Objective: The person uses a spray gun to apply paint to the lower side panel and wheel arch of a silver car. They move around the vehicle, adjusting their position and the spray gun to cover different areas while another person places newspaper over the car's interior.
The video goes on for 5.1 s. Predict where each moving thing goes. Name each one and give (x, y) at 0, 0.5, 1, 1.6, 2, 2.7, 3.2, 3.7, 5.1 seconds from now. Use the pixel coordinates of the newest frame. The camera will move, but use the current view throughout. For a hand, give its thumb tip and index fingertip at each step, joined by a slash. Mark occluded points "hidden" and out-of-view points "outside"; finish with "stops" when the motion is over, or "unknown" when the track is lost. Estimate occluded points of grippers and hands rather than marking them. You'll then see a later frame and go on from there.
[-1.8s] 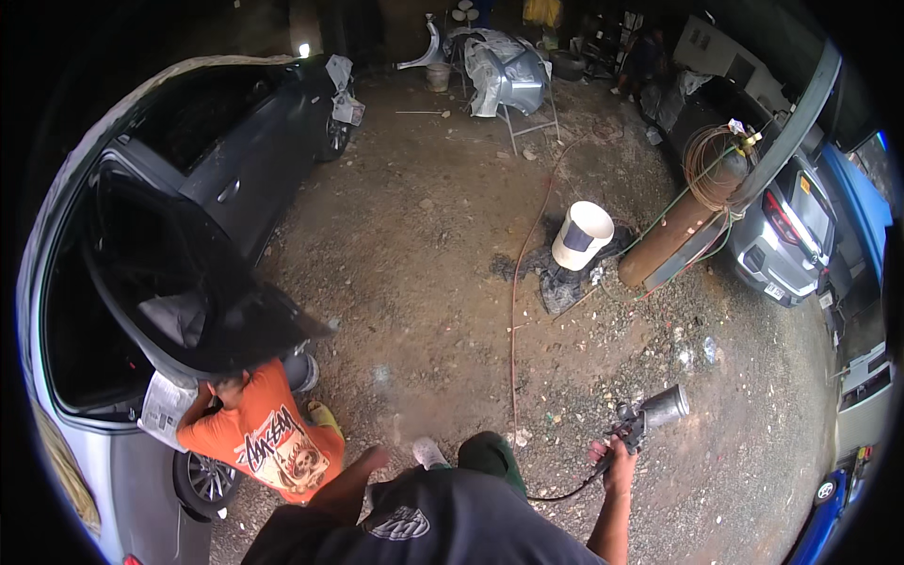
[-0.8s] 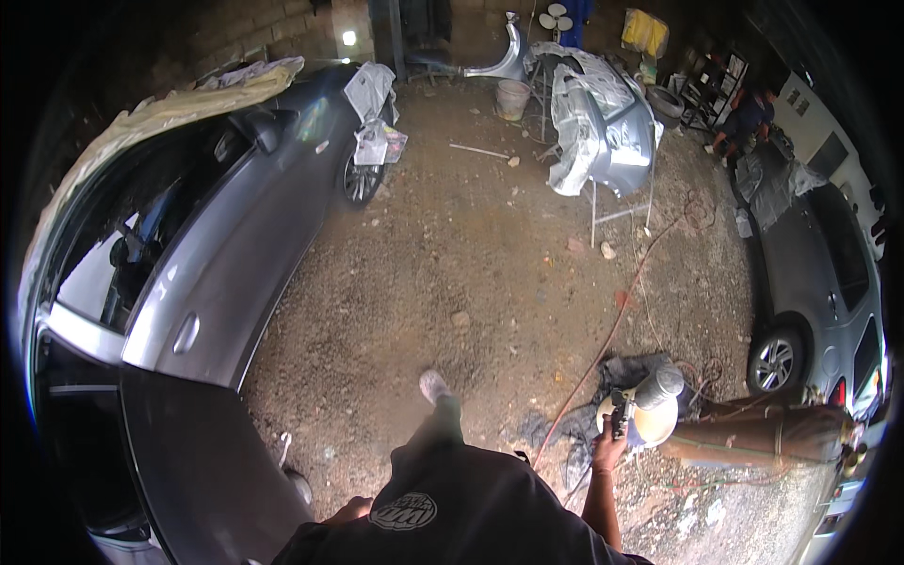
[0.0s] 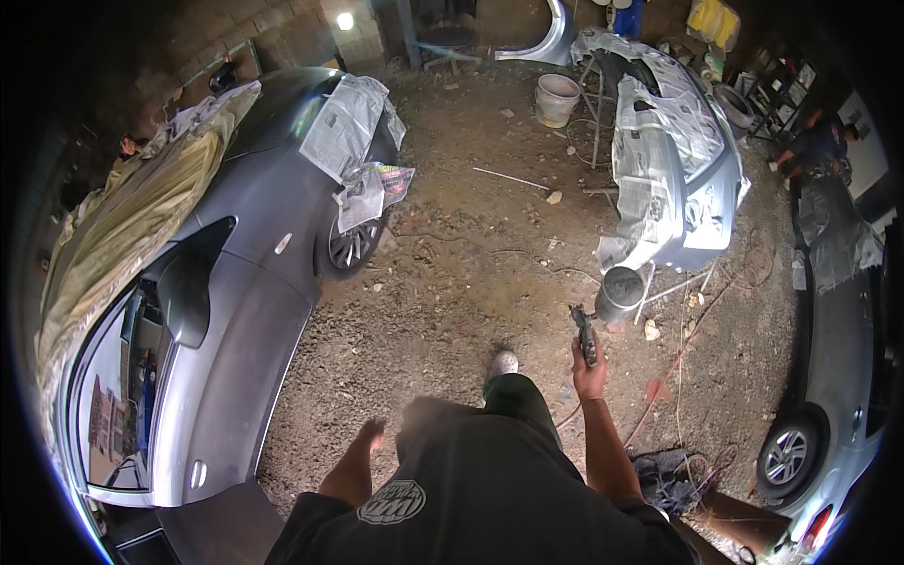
metal spray gun with paint cup: (599, 314) (555, 119) (456, 73) (432, 139) (430, 148) (424, 144) (418, 149) (421, 143) (423, 138)
red air hose: (643, 412) (556, 220) (476, 112) (462, 168) hidden hidden hidden hidden hidden
left hand: (398, 419)/(395, 421) (419, 361)/(419, 369) (434, 192)/(434, 198) (460, 170)/(457, 168) (468, 184)/(462, 177) stops
right hand: (584, 347)/(597, 334) (545, 149)/(549, 134) (455, 90)/(455, 84) (431, 148)/(433, 156) (431, 158)/(436, 166) (424, 153)/(426, 159) (420, 158)/(424, 166) (422, 154)/(424, 157) (427, 147)/(428, 153)

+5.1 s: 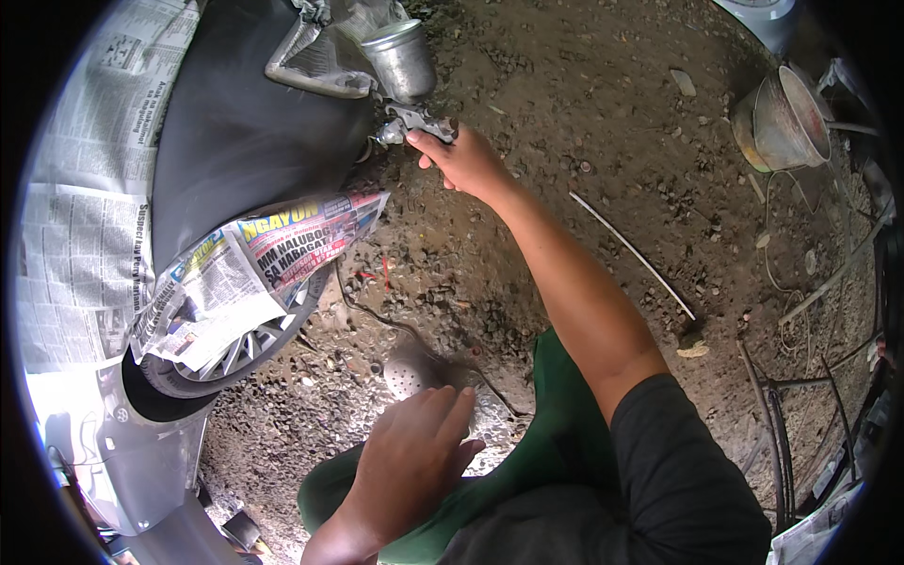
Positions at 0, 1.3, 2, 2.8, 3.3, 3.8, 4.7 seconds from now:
metal spray gun with paint cup: (408, 99) (409, 43) (415, 48) (382, 32) (375, 20) (384, 15) (370, 43)
red air hose: hidden (514, 237) (508, 210) (503, 230) (494, 231) (492, 232) (505, 249)
right hand: (408, 138)/(421, 147) (401, 75)/(402, 98) (401, 85)/(409, 98) (374, 63)/(376, 80) (366, 51)/(366, 71) (364, 50)/(372, 65) (365, 84)/(369, 103)

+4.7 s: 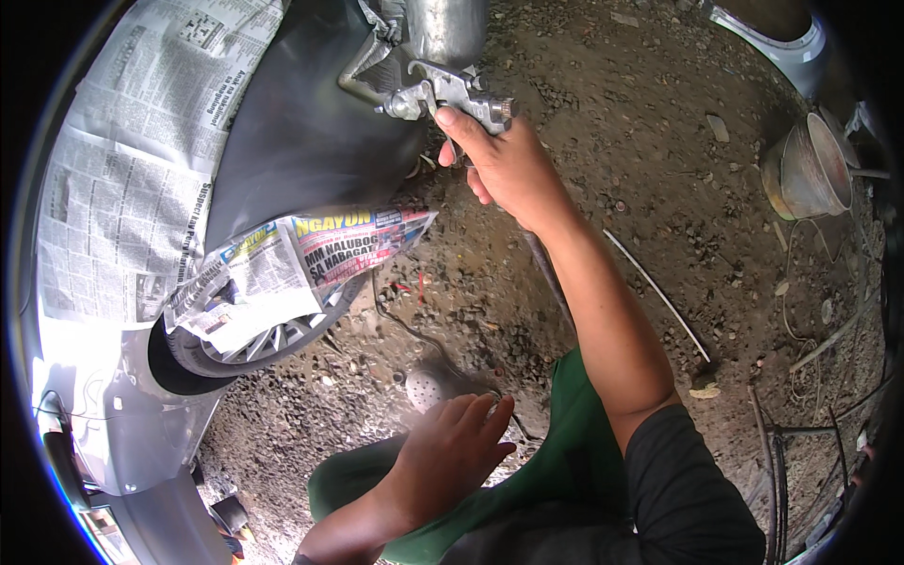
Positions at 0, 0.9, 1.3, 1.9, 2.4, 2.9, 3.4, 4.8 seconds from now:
metal spray gun with paint cup: (446, 75) (463, 68) (470, 75) (387, 122) (333, 197) (310, 214) (299, 227) (355, 164)
red air hose: (547, 275) (546, 283) (546, 285) (492, 350) hidden hidden hidden hidden
left hand: (508, 451)/(509, 404) (508, 452)/(511, 404) (508, 456)/(511, 408) (538, 473)/(549, 429) (547, 481)/(559, 442) (535, 474)/(545, 438) (531, 471)/(541, 435) (545, 476)/(555, 446)
right hand: (440, 112)/(439, 128) (455, 98)/(449, 113) (461, 107)/(455, 123) (386, 210)/(386, 211) (342, 294)/(351, 268) (326, 310)/(334, 285) (318, 324)/(325, 292) (362, 279)/(368, 243)

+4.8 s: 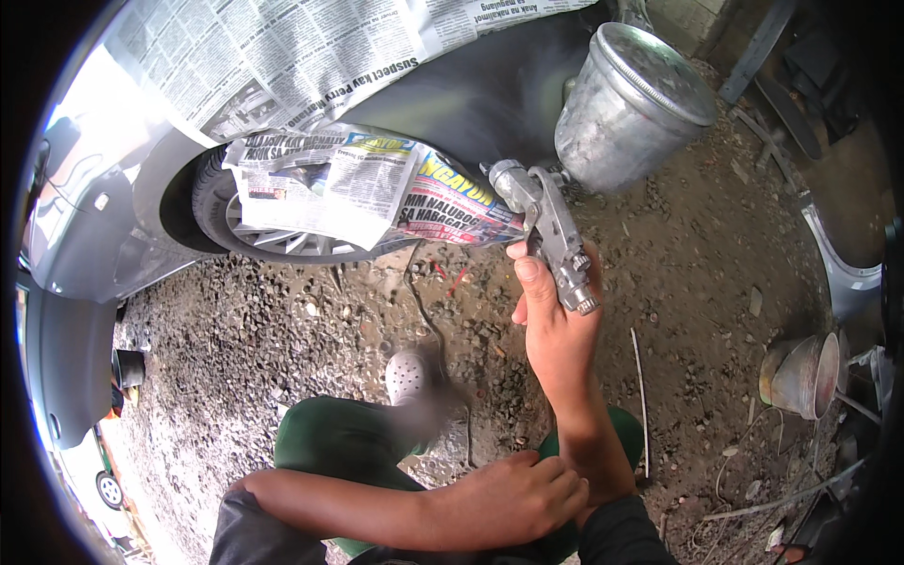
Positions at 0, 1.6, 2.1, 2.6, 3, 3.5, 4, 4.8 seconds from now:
metal spray gun with paint cup: (579, 172) (503, 167) (529, 174) (548, 175) (543, 162) (503, 200) (511, 202) (728, 225)
red air hose: hidden hidden hidden hidden (550, 388) hidden hidden (638, 380)
left hand: (550, 507)/(571, 485) (524, 539)/(545, 503) (539, 507)/(552, 488) (543, 512)/(563, 489) (540, 509)/(542, 501) (533, 513)/(559, 490) (539, 513)/(565, 492) (504, 499)/(526, 466)
right hand: (515, 266)/(534, 238) (457, 268)/(475, 243) (482, 257)/(498, 243) (509, 252)/(517, 238) (510, 227)/(515, 231) (471, 250)/(483, 242) (478, 255)/(495, 238) (703, 242)/(683, 242)

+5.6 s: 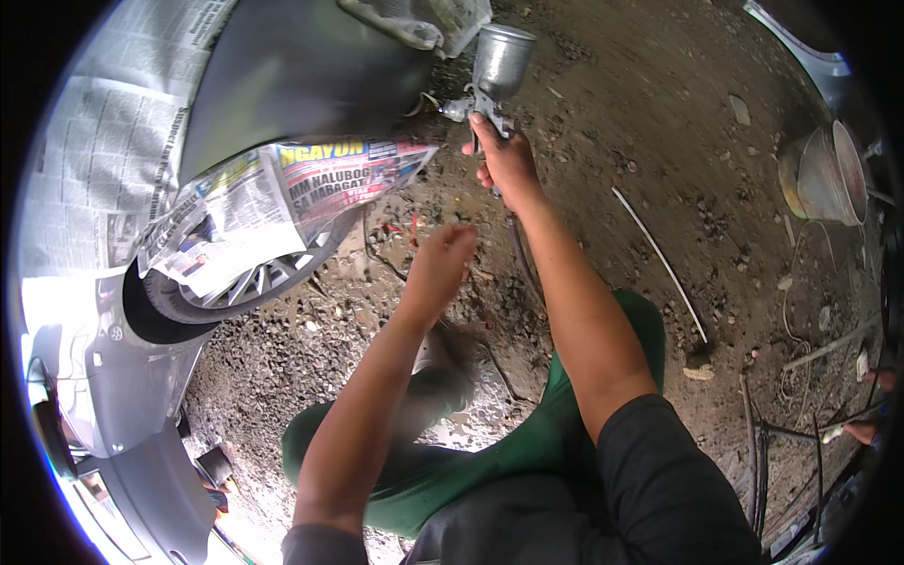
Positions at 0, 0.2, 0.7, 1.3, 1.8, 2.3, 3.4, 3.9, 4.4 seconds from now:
metal spray gun with paint cup: (490, 90) (475, 93) (483, 96) (463, 100) (484, 88) (479, 85) (499, 67) (493, 70) (487, 73)
red air hose: (524, 261) (507, 252) (506, 230) (501, 232) (507, 240) hidden hidden hidden hidden
left hand: (471, 238)/(468, 228) (477, 199)/(487, 192) (491, 206)/(501, 201) (491, 208)/(500, 195) (501, 219)/(507, 212) (476, 321)/(478, 296) (502, 431)/(514, 389) (508, 431)/(517, 390) (512, 433)/(519, 392)
right hand: (472, 116)/(473, 129) (457, 119)/(457, 130) (464, 126)/(467, 137) (450, 139)/(463, 140) (466, 127)/(485, 120) (465, 117)/(475, 128) (479, 91)/(487, 101) (479, 94)/(480, 103) (474, 100)/(476, 106)

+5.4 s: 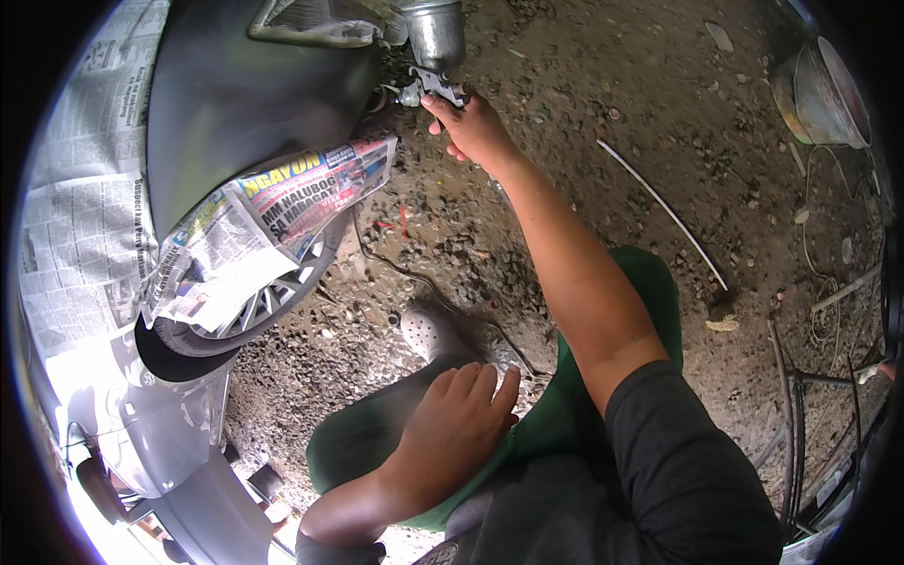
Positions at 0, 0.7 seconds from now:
metal spray gun with paint cup: (435, 69) (490, 17)
left hand: (507, 418)/(511, 375) (502, 387)/(509, 358)
right hand: (423, 100)/(437, 105) (461, 59)/(478, 67)

